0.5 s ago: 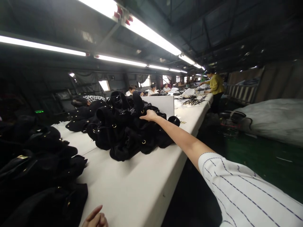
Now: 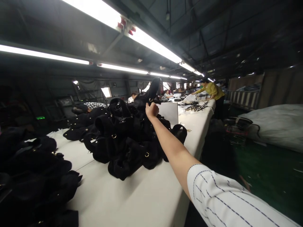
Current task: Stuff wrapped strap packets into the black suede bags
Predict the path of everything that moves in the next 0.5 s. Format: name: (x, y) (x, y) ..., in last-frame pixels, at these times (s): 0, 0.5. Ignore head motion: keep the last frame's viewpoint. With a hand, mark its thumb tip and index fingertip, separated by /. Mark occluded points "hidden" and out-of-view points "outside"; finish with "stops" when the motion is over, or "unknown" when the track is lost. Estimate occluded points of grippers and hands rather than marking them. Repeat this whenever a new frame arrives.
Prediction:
black suede bag: (147, 104) (145, 130)
right hand: (147, 105)/(150, 107) (146, 134)/(147, 131)

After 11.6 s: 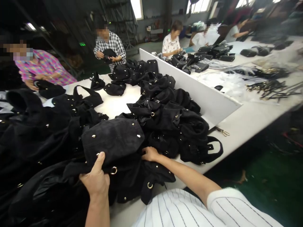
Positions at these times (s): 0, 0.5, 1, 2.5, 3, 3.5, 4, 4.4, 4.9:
black suede bag: (114, 151) (114, 157) (128, 167) hidden hidden (140, 156) (149, 155) (148, 156) (169, 156)
black suede bag: (151, 178) (164, 175) stops
small white scrap: (139, 136) (142, 144) (159, 153) (187, 158) hidden hidden hidden hidden hidden
left hand: (107, 154)/(97, 152) (107, 163)/(92, 156) (127, 181)/(115, 168) unknown
right hand: (143, 159)/(142, 157) (157, 147)/(155, 147) (163, 158)/(159, 155) (190, 159)/(187, 158) (238, 167)/(239, 170) unknown

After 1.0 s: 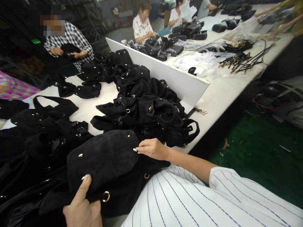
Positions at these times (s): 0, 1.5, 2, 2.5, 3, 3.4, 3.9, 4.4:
black suede bag: (103, 172) hidden hidden (117, 157) (124, 154) (122, 155) (139, 151) (146, 160)
small white scrap: (135, 149) (163, 146) hidden hidden hidden hidden hidden hidden
right hand: (138, 153)/(136, 151) (165, 146)/(164, 145) (213, 139)/(214, 141) unknown

